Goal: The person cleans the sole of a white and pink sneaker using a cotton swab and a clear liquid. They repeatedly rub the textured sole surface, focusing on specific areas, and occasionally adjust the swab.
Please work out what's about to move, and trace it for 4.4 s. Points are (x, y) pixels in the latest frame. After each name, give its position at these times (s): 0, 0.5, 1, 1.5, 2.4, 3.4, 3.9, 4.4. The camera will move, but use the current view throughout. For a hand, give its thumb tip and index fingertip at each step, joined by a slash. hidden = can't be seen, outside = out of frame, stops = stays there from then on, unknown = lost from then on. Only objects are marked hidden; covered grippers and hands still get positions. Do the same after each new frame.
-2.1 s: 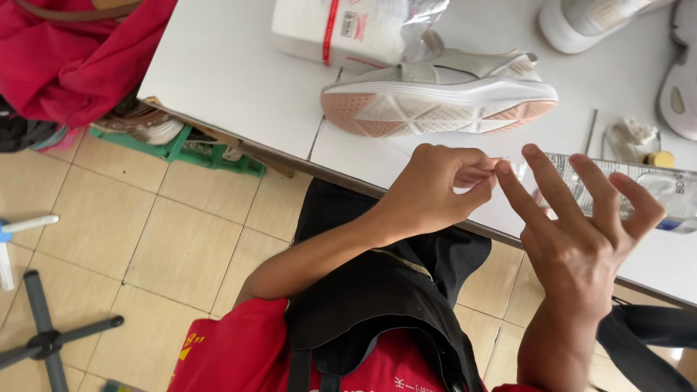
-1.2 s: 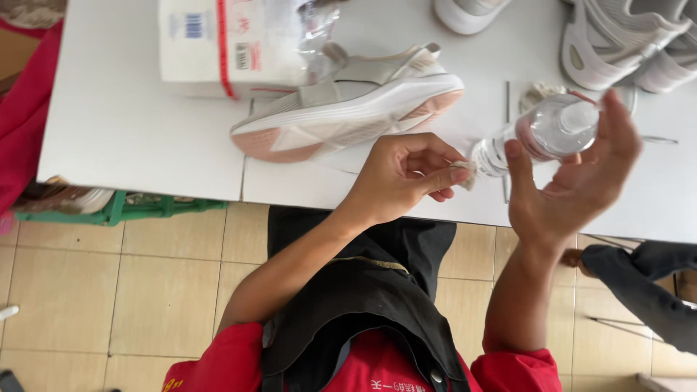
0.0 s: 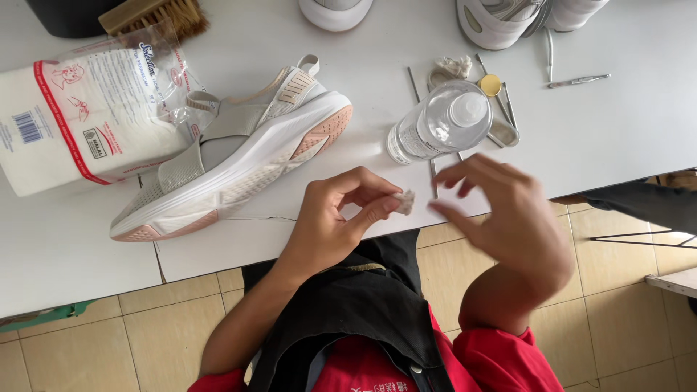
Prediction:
white and pink sneaker: (234, 158) (234, 158) (234, 158) (234, 158) (234, 158) (234, 158) (234, 158) (221, 175)
small cotton wad: (404, 201) (414, 197) (412, 215) (366, 210) (329, 222) (267, 239) (234, 248) (257, 237)
thin metal pick tool: (460, 156) (457, 179) (454, 201) (376, 224) hidden hidden (233, 232) (261, 241)
left hand: (399, 203)/(398, 198) (411, 209)/(413, 191) (401, 215)/(403, 210) (365, 241)/(363, 200) (316, 232)/(321, 214) (288, 274)/(274, 235) (191, 257)/(153, 263) (181, 242)/(109, 215)
right hand: (429, 208)/(435, 186) (465, 153)/(471, 137) (421, 233)/(446, 179) (369, 210)/(374, 211) (356, 206)/(342, 216) (290, 246)/(282, 256) (238, 229)/(219, 243) (254, 228)/(238, 235)

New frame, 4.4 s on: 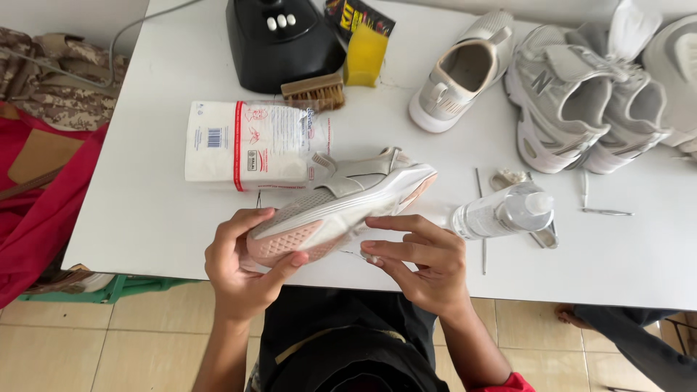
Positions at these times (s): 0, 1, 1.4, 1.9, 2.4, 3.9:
white and pink sneaker: (340, 209) (364, 230) (341, 295) (317, 289) (317, 297) (322, 295)
small cotton wad: (372, 258) (399, 264) (440, 296) (380, 246) stops
thin metal pick tool: (395, 256) (428, 270) hidden hidden hidden hidden
left hand: (297, 250)/(260, 214) (335, 279)/(336, 244) (362, 249)/(374, 240) (379, 202)/(392, 213) (372, 206)/(384, 234) (379, 206)/(382, 237)
right hand: (369, 251)/(361, 251) (395, 261)/(390, 255) (445, 288)/(439, 286) (397, 246)/(383, 244) (409, 243)/(394, 243) (399, 240)/(386, 244)

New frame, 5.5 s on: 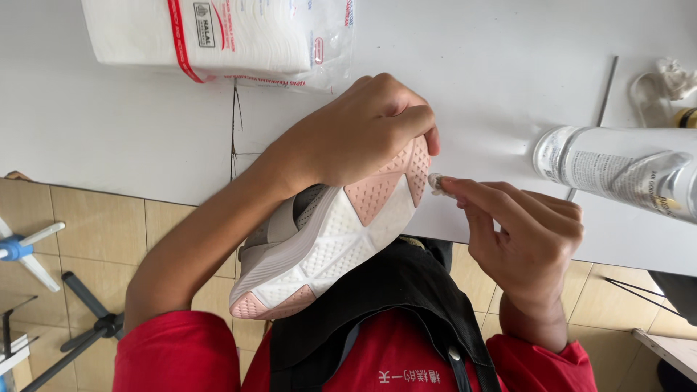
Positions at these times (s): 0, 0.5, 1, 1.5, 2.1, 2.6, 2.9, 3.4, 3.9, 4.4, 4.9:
small cotton wad: (436, 184) (453, 188) (428, 185) (436, 193) (427, 195) (419, 191) stops
right hand: (471, 175)/(447, 183) (483, 182)/(459, 193) (453, 187)/(439, 192) (459, 194)/(442, 199) (468, 186)/(436, 198) (454, 189)/(432, 194) (454, 189)/(437, 192) (450, 189)/(435, 193) (455, 183)/(434, 193) stops

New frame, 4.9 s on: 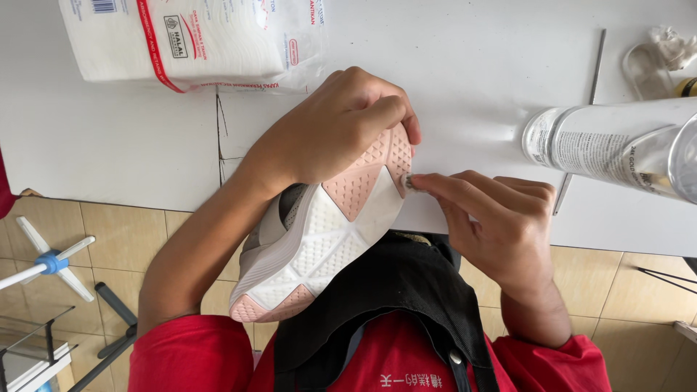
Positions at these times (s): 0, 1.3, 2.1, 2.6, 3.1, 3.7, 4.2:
white and pink sneaker: (320, 230) (323, 227) (312, 239) (322, 248) (330, 242) (333, 235) (331, 231)
small cotton wad: (406, 182) (415, 189) (416, 186) (407, 180) (404, 187) (407, 193) (430, 180)
left hand: (405, 107)/(408, 159) (408, 107)/(412, 157) (392, 117)/(410, 154) (397, 147)/(407, 146) (399, 165)/(404, 148) (405, 152)/(402, 152) (403, 155)/(397, 149)
right hand: (435, 173)/(416, 182) (446, 182)/(421, 190) (447, 185)/(428, 185) (440, 182)/(418, 183) (439, 186)/(416, 191) (451, 183)/(412, 194) (465, 170)/(437, 179)

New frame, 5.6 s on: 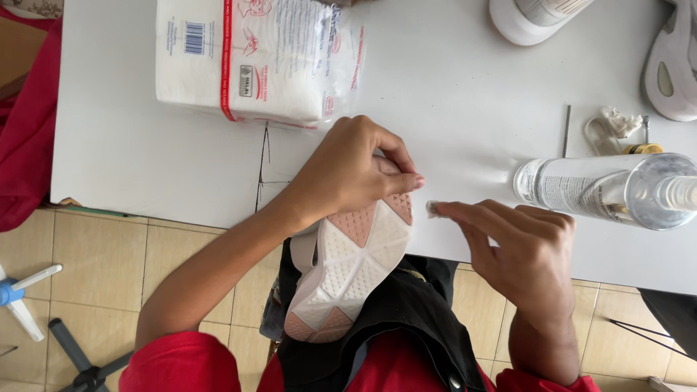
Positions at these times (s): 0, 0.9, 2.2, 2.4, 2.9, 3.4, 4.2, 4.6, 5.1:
white and pink sneaker: (348, 253) (349, 250) (348, 265) stops
small cotton wad: (432, 208) (422, 211) (452, 190) (452, 193) (443, 185) (450, 189) (442, 178) (442, 180) (431, 186)
thin metal pick tool: hidden hidden (469, 188) (468, 190) (473, 195) (485, 203) (452, 185) hidden hidden
left hand: (423, 187)/(415, 184) (426, 186)/(413, 185) (442, 206)/(447, 193) (442, 207)/(445, 198) (440, 208)/(431, 200) (442, 195)/(441, 193) (436, 187)/(443, 176) (435, 184)/(440, 180) (444, 189)/(417, 190)
right hand: (450, 206)/(434, 210) (454, 208)/(426, 210) (454, 199)/(465, 196) (453, 198)/(466, 201) (445, 201)/(451, 169) (443, 193)/(457, 187) (460, 186)/(459, 184) (457, 179)/(454, 184) (428, 172)/(436, 174)

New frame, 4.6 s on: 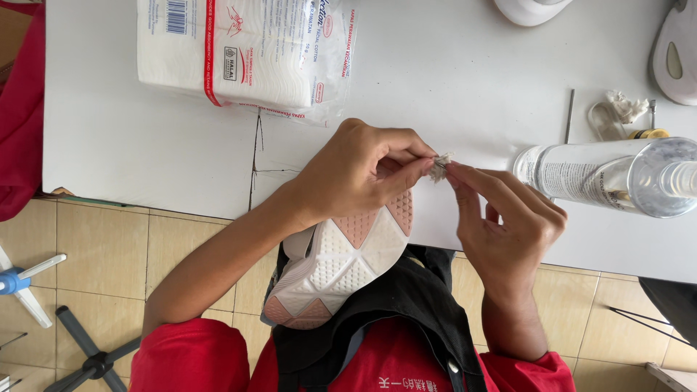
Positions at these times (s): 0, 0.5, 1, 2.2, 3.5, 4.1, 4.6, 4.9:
small cotton wad: (439, 167) (427, 173) (430, 188) (402, 213) (381, 212) (392, 211) (388, 212) (394, 216)
left hand: (431, 170)/(437, 167) (440, 175)/(413, 177) (434, 219)/(428, 186) (404, 188)/(399, 194) (401, 185)/(397, 193) (401, 186)/(398, 194) (400, 182)/(393, 193) (400, 186)/(400, 191)
right hand: (455, 166)/(452, 171) (425, 158)/(433, 160) (441, 188)/(439, 188) (477, 218)/(414, 219) (451, 225)/(389, 215) (422, 209)/(402, 219) (445, 212)/(394, 217) (426, 210)/(402, 221)

